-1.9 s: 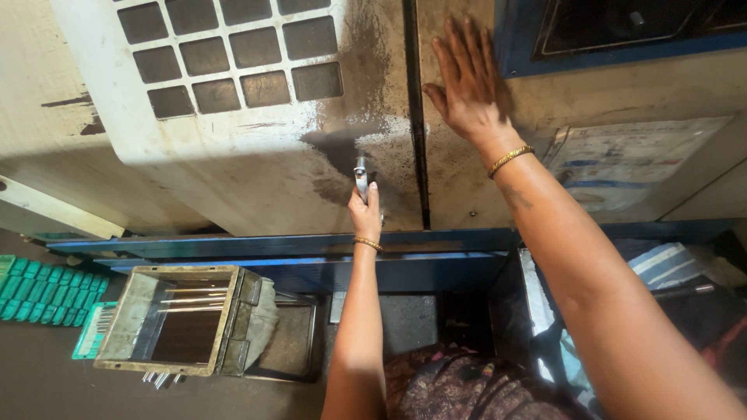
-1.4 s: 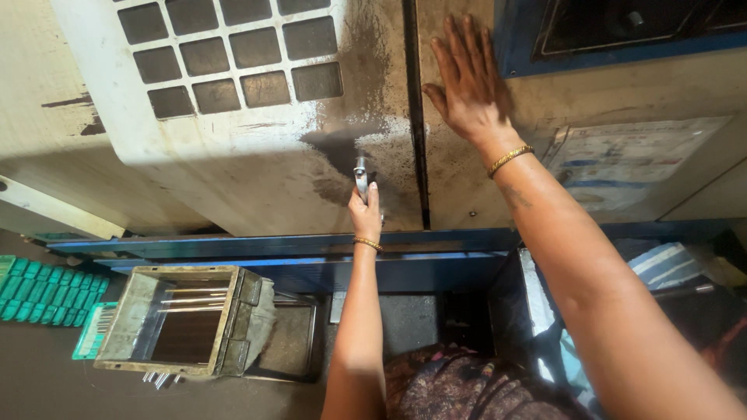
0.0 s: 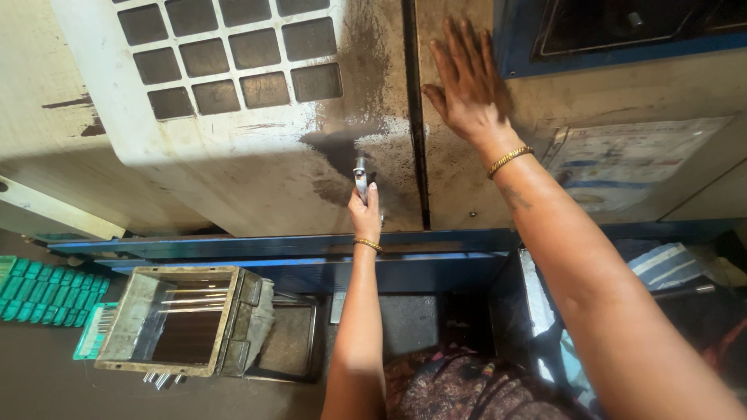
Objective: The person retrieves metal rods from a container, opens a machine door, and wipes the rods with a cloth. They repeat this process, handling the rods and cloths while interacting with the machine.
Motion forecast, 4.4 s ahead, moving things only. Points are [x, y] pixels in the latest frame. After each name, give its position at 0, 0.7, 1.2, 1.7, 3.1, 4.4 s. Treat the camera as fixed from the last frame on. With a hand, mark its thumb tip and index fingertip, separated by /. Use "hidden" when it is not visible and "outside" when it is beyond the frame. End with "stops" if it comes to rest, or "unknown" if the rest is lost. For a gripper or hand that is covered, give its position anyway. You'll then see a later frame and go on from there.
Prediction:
white sliding machine door with grid window: [266, 112] [264, 112] [265, 112] [264, 114] [264, 115] [262, 130]
right hand: [422, 86]/[435, 34] [421, 88]/[436, 43] [422, 88]/[438, 45] [421, 90]/[433, 48] [420, 87]/[434, 48] [422, 93]/[432, 56]

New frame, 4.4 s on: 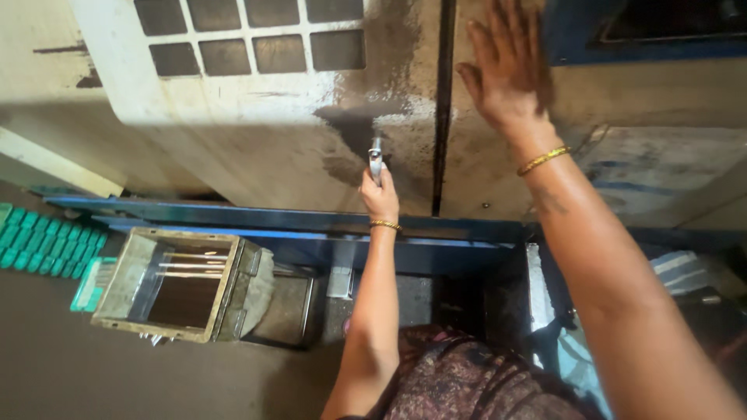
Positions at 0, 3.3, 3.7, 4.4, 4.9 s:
white sliding machine door with grid window: [278, 93] [64, 112] [81, 111] [49, 104] [56, 95]
shiny machined metal rod: hidden [231, 39] [231, 39] [231, 39] [332, 18]
left hand: [384, 165]/[383, 170] [192, 181]/[190, 182] [207, 178]/[203, 176] [202, 191]/[203, 188] [197, 183]/[204, 185]
right hand: [459, 69]/[476, 28] [561, 103]/[557, 111] [550, 117]/[547, 120] [359, 131]/[360, 105] [369, 36]/[364, 40]

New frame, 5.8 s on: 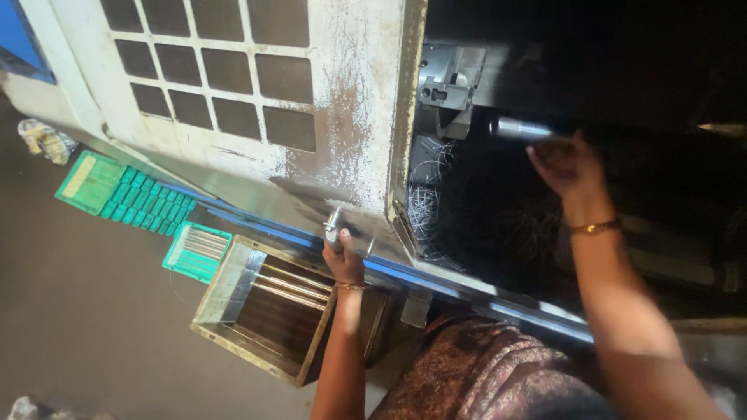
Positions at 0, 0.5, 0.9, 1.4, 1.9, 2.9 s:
white sliding machine door with grid window: [247, 142] [248, 145] [264, 150] [326, 174] [328, 201] [341, 219]
shiny machined metal rod: [572, 138] [529, 280] [593, 387] outside outside outside
left hand: [344, 231]/[348, 234] [349, 230]/[347, 227] [359, 229]/[359, 233] [349, 216]/[347, 226] [334, 217]/[318, 215] [495, 347]/[502, 329]
right hand: [577, 135]/[560, 140] [527, 257]/[513, 267] [571, 378]/[572, 367] outside outside outside

